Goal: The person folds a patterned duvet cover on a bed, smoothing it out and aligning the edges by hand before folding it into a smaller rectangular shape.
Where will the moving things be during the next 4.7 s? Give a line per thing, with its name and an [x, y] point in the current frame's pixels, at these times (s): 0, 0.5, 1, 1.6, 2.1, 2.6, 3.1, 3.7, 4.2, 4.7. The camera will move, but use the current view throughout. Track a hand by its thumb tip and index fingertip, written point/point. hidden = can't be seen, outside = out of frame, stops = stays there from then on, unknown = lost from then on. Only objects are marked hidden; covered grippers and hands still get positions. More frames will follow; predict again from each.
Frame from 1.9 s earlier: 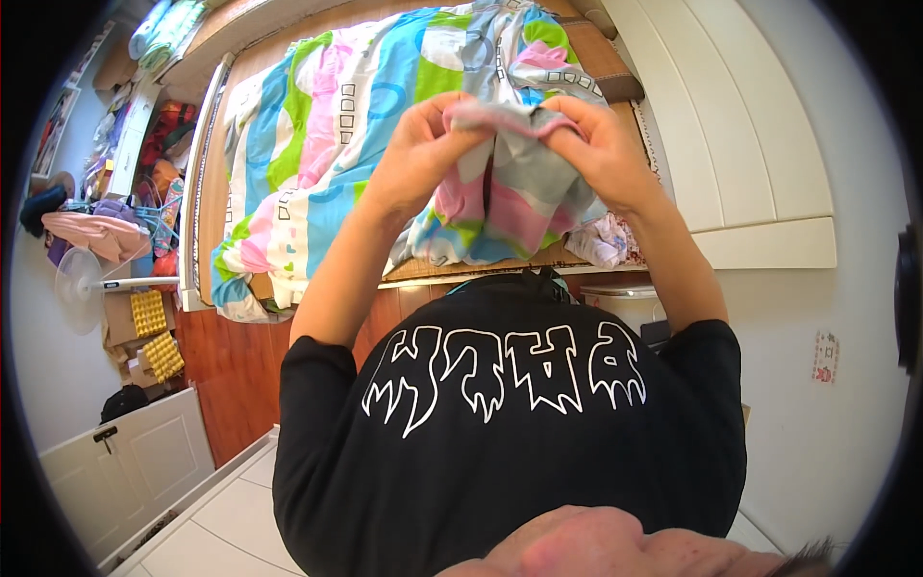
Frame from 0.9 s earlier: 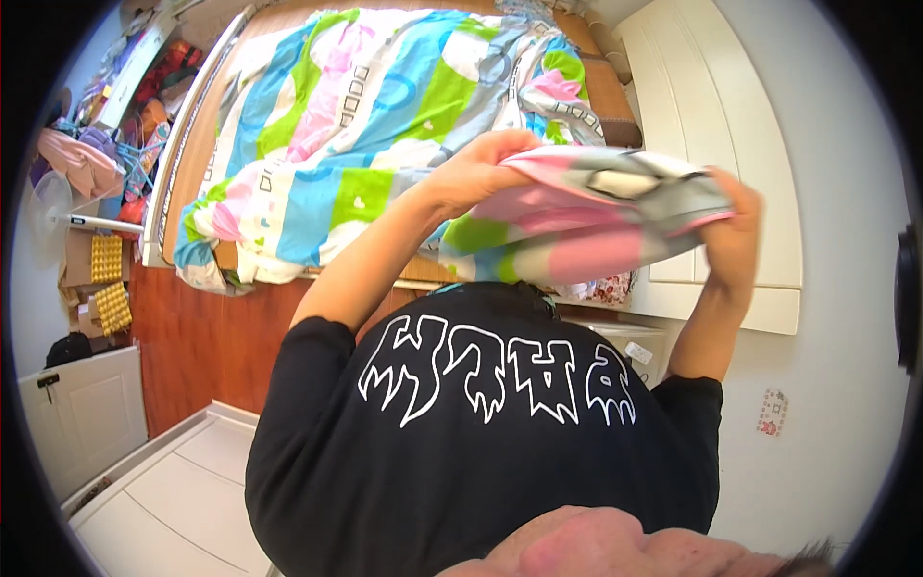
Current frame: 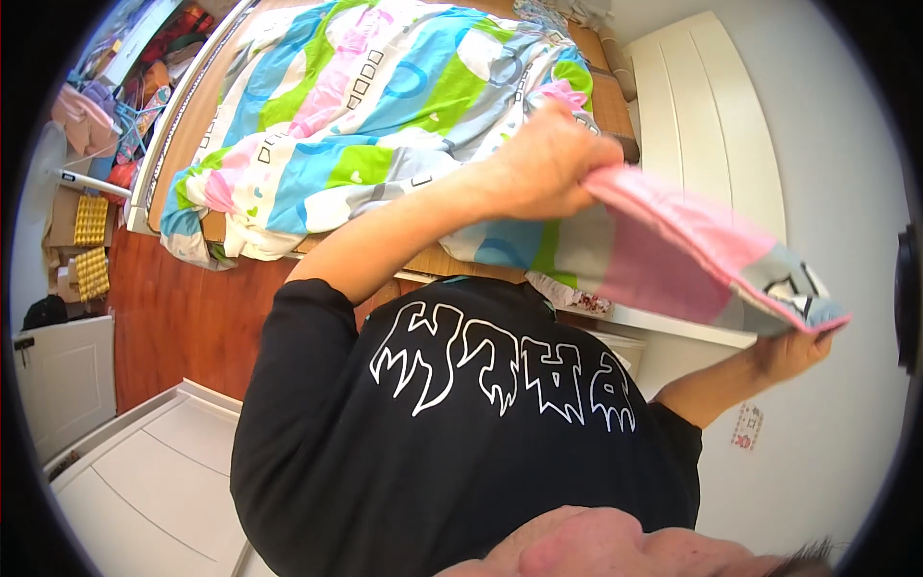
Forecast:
colorful patterned duvet cover with quilt inside: [411, 137] [443, 108] [466, 126] [479, 126] [444, 173] [452, 157] [400, 170] [385, 171] [387, 168] [403, 163]
left hand: [601, 188]/[597, 175] [501, 135]/[502, 118] [422, 144]/[427, 111] [404, 107]/[417, 91] [464, 346]/[466, 315] [494, 319]/[497, 298] [341, 250]/[334, 258] [368, 215]/[382, 215] [346, 244]/[351, 245] [356, 215]/[363, 212]
right hand: [805, 298]/[800, 283] [801, 260]/[791, 242] [798, 247]/[786, 229] [804, 282]/[800, 263] [707, 347]/[698, 342] [514, 328]/[505, 303] [527, 270]/[527, 282] [563, 282]/[554, 272] [532, 346]/[516, 331] [552, 355]/[542, 340]

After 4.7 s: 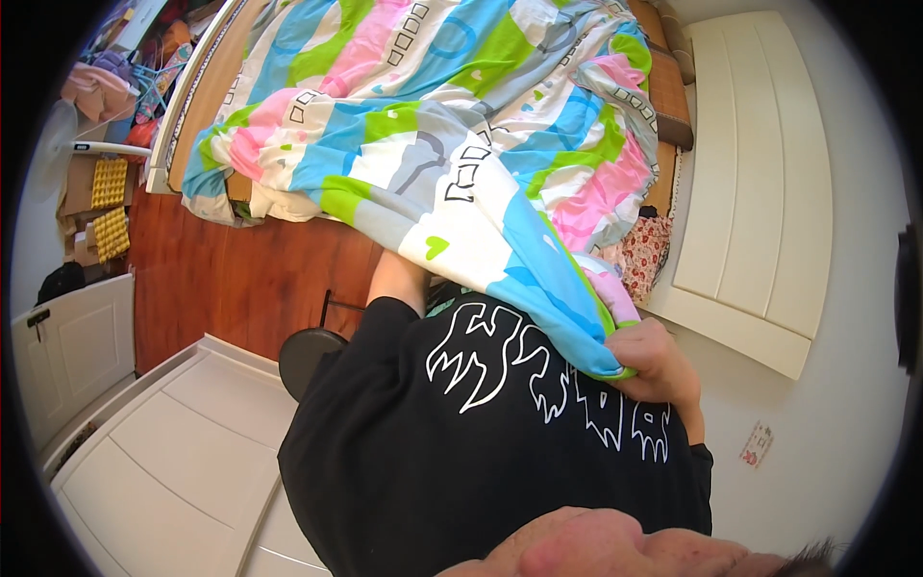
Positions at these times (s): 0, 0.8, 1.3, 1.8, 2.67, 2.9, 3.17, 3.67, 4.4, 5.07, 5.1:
colorful patterned duvet cover with quilt inside: [454, 137] [446, 143] [438, 123] [429, 119] [436, 100] [440, 120] [436, 126] [446, 126] [464, 136] [467, 104] [465, 103]
left hand: [395, 183]/[402, 179] [363, 220]/[366, 212] [349, 214]/[343, 212] [400, 108]/[392, 108] [422, 17]/[416, 7] [385, 133]/[379, 124] [384, 129]/[381, 123] [320, 101]/[320, 105] [409, 138]/[401, 112] outside outside
right hand: [603, 378]/[597, 365] [609, 330]/[607, 322] [577, 273]/[579, 279] [556, 284]/[556, 285] [557, 280]/[555, 280] [566, 282]/[565, 281] [574, 282]/[573, 279] [605, 298]/[598, 289] [623, 283]/[618, 272] [623, 260]/[621, 249] [624, 252]/[623, 241]

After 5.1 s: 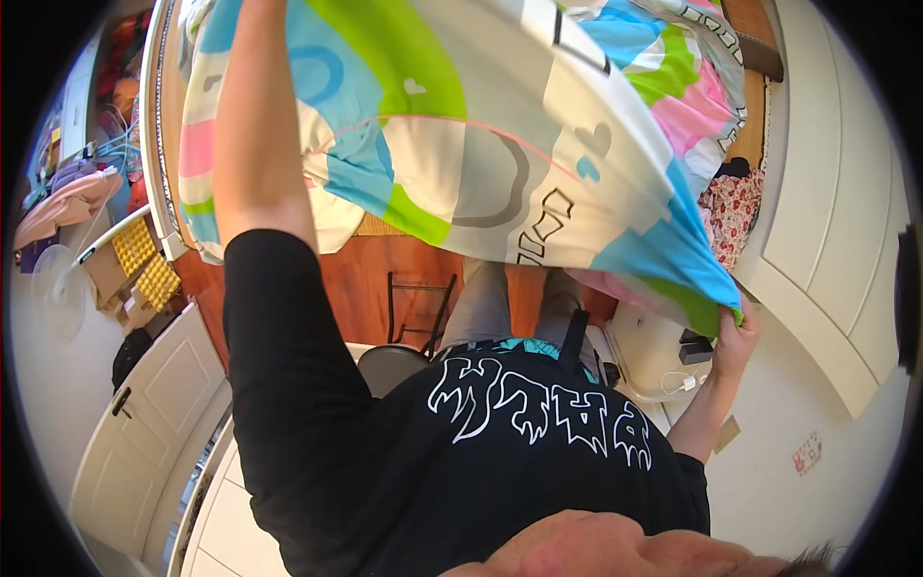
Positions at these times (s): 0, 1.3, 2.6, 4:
colorful patterned duvet cover with quilt inside: [476, 137] [480, 150] [549, 332] [425, 353]
left hand: outside [288, 218]/[284, 208] [636, 293]/[626, 273] [452, 362]/[454, 357]
right hand: [717, 303]/[718, 286] [746, 326]/[749, 304] [752, 465]/[760, 452] [713, 518]/[714, 512]

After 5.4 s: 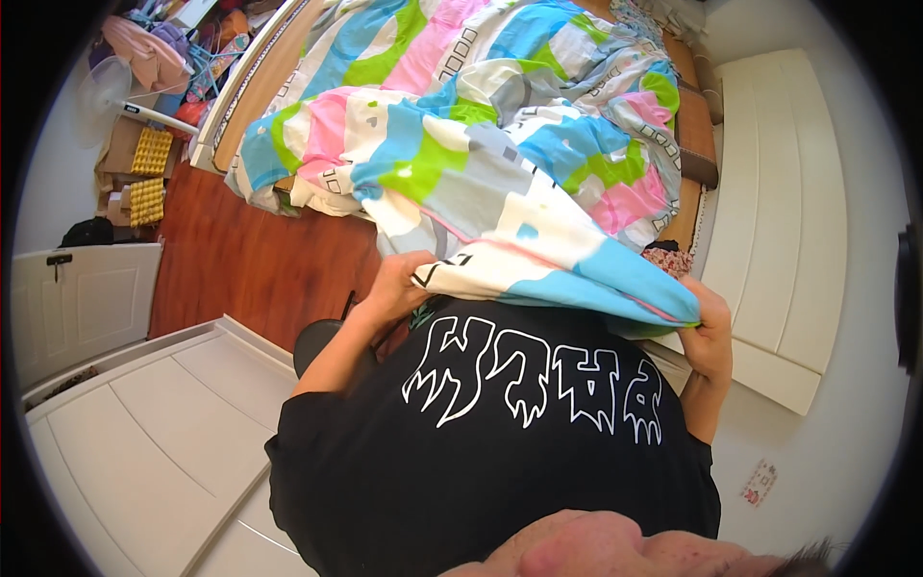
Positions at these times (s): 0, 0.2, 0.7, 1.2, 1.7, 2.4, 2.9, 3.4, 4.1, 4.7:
colorful patterned duvet cover with quilt inside: [476, 151] [473, 158] [477, 150] [475, 152] [461, 161] [461, 158] [497, 104] [443, 111] [432, 134] [460, 124]
left hand: [442, 282]/[437, 267] [437, 301]/[451, 285] [437, 245]/[433, 248] [404, 166]/[415, 164] [338, 276]/[345, 270] [400, 246]/[409, 245] [318, 3]/outside [345, 163]/[350, 161] [378, 201]/[391, 206] [408, 201]/[393, 200]
right hand: [672, 315]/[664, 304] [677, 342]/[673, 330] [648, 378]/[644, 369] [671, 380]/[665, 369] [682, 319]/[679, 310] [715, 340]/[715, 336] [702, 333]/[702, 323] [691, 288]/[689, 275] [697, 310]/[696, 309] [695, 331]/[693, 323]

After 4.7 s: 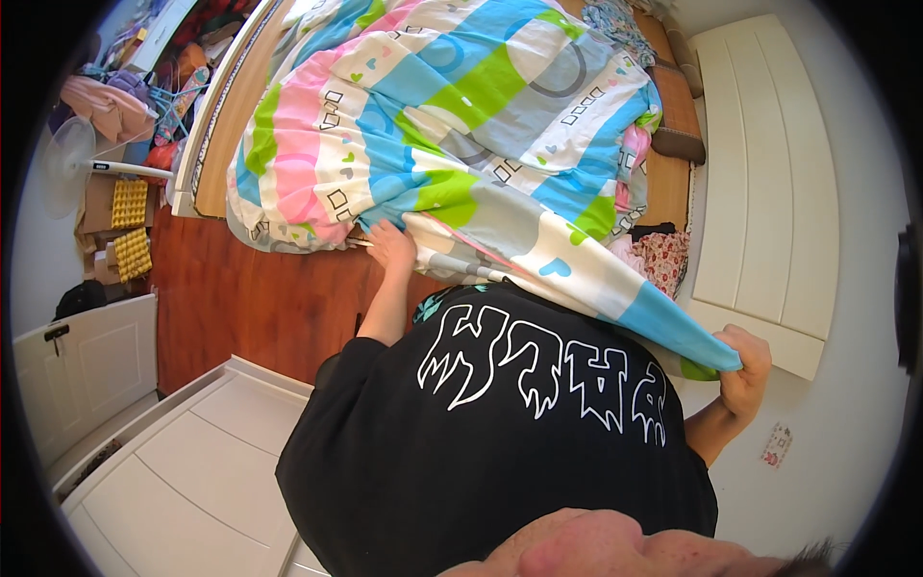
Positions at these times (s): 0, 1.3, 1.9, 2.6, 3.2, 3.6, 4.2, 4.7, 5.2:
colorful patterned duvet cover with quilt inside: [454, 151] [453, 185] [463, 175] [478, 156] [491, 152] [484, 140] [512, 130] [475, 130] [435, 133]
right hand: [716, 353]/[713, 342] [711, 331]/[708, 320] [686, 348]/[678, 334] [595, 329]/[590, 327] [587, 318]/[585, 310] [626, 181]/[634, 169] [788, 290]/[790, 284] [597, 219]/[594, 217] [598, 134]/[600, 140]

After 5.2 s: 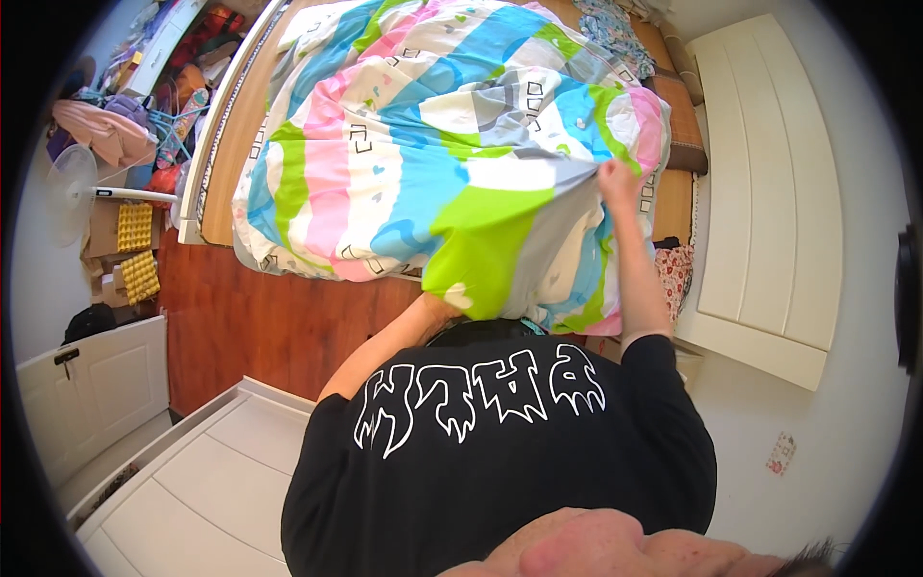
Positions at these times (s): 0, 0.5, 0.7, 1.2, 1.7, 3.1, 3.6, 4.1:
colorful patterned duvet cover with quilt inside: [447, 162] [434, 142] [411, 121] [468, 110] [466, 122] [492, 126] [475, 136] [472, 132]
right hand: [609, 165]/[610, 170] [643, 89]/[644, 95] [559, 173]/[566, 184] [499, 221]/[520, 201] [529, 202]/[536, 202] [776, 206]/[770, 191] [650, 261]/[652, 254] [687, 215]/[684, 208]

